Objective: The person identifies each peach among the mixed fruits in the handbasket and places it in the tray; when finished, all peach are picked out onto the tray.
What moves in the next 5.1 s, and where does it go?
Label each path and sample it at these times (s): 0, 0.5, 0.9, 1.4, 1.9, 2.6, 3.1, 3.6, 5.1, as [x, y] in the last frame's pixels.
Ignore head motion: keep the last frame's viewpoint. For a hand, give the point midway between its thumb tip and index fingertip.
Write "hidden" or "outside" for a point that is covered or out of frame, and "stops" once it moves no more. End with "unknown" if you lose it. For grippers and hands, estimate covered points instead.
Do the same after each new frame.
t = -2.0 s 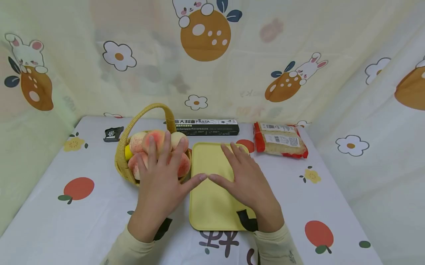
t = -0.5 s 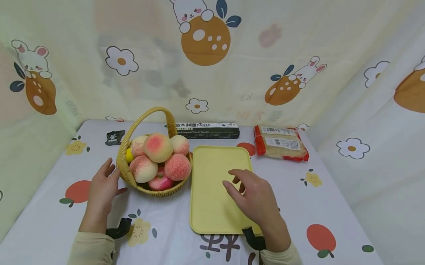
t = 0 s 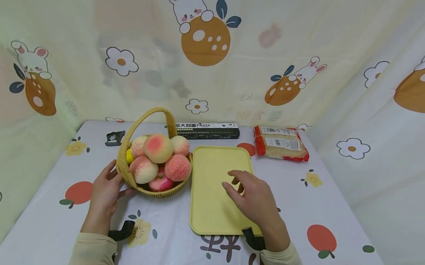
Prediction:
yellow peach with a red blush: [158, 148] [158, 148] [158, 148] [158, 148] [158, 148] [156, 149] [155, 149] [155, 148] [191, 160]
right hand: [232, 179] [222, 172] [208, 160] [185, 153] [167, 150] [155, 150] [155, 150] [155, 148] [189, 160]

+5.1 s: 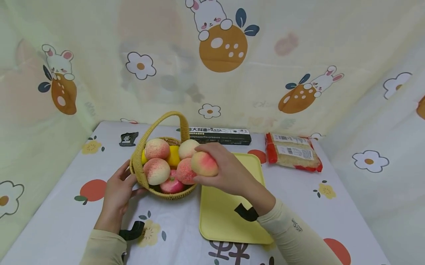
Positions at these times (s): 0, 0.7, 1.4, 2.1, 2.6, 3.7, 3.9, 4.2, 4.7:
yellow peach with a red blush: [205, 163] [228, 175] [223, 159] [214, 154] stops
right hand: [202, 163] [227, 172] [223, 158] [215, 154] [215, 154] [216, 152] [218, 152] [221, 154] [226, 165]

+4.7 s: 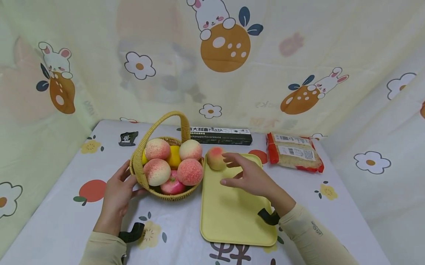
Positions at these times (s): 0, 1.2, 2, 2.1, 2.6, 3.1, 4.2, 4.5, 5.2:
speckled pink-red peach: [190, 172] [190, 172] [187, 174] [188, 174] [187, 174] [188, 176] [225, 175] [237, 175] [244, 163]
right hand: [227, 166] [193, 175] [184, 176] [184, 176] [186, 175] [187, 178] [221, 176] [233, 174] [241, 162]

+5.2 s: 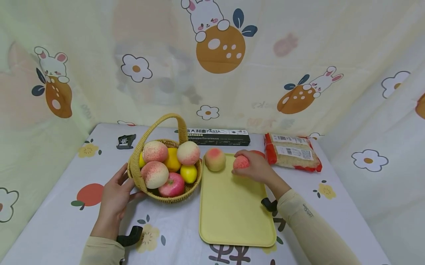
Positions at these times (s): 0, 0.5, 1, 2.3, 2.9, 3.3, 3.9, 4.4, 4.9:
right hand: [239, 163] [240, 160] [238, 161] [237, 159] [239, 161] [245, 164] [237, 165] [221, 164] [206, 158]

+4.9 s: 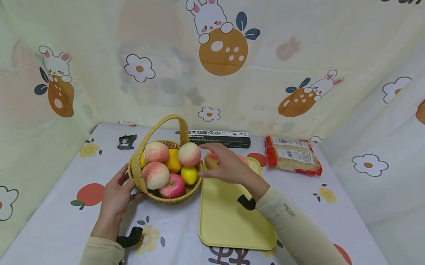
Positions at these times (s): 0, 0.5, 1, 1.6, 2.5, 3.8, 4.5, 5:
pale cream peach with pink speckles: [189, 155] [189, 155] [188, 155] [187, 155] [186, 155] [193, 162] [208, 172] [218, 178]
right hand: [207, 159] [197, 157] [188, 155] [187, 156] [188, 156] [196, 162] [207, 172] [217, 178]

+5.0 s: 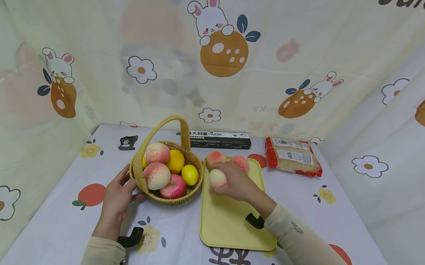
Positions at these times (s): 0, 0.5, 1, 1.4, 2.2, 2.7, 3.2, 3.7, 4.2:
pale cream peach with pink speckles: [218, 178] [216, 184] [216, 187] [215, 187] [216, 189] stops
right hand: [218, 179] [217, 184] [216, 186] [216, 185] [216, 184] [220, 183] [230, 182] [217, 175] [192, 174]

